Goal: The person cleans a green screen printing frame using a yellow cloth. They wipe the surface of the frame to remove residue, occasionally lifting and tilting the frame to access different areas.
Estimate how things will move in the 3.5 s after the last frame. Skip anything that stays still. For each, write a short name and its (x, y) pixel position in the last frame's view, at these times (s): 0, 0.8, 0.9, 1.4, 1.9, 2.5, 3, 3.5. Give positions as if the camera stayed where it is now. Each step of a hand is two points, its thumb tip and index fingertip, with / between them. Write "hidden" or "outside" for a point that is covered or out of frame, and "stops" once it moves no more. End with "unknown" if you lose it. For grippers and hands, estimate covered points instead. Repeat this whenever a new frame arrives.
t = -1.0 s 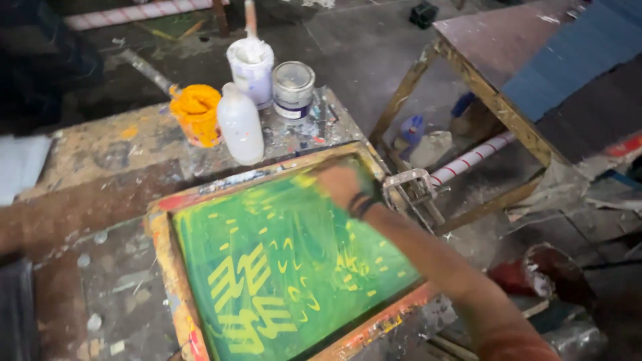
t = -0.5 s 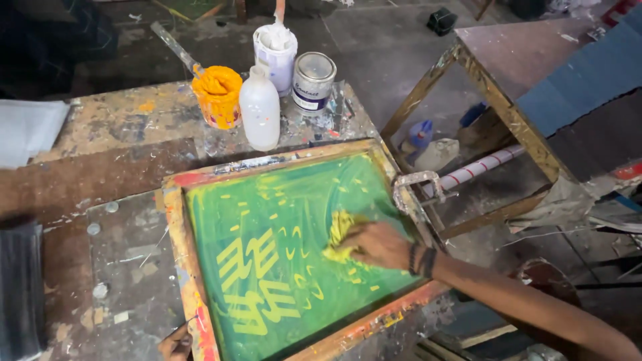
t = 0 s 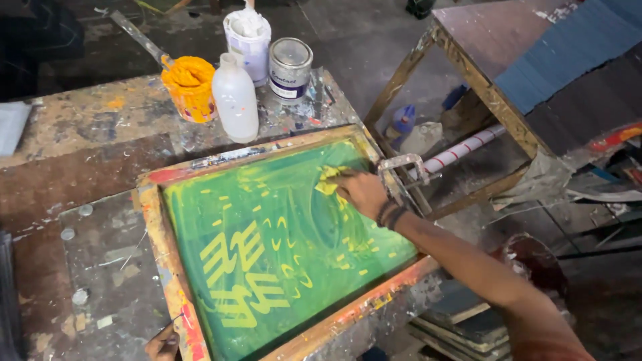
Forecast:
yellow cloth: (332, 182) (325, 190) (323, 174) (334, 213) (327, 204) (324, 174) (353, 181) (363, 192)
left hand: (181, 330)/(176, 326) (185, 333)/(178, 329) (187, 332)/(178, 330) (192, 333)/(181, 336) (186, 330)/(179, 328) (179, 346)/(175, 337) unknown
right hand: (339, 194)/(331, 185) (334, 202)/(324, 194) (332, 193)/(323, 183) (344, 230)/(332, 223) (339, 214)/(327, 207) (337, 192)/(329, 182) (364, 210)/(353, 201) (379, 211)/(380, 206)

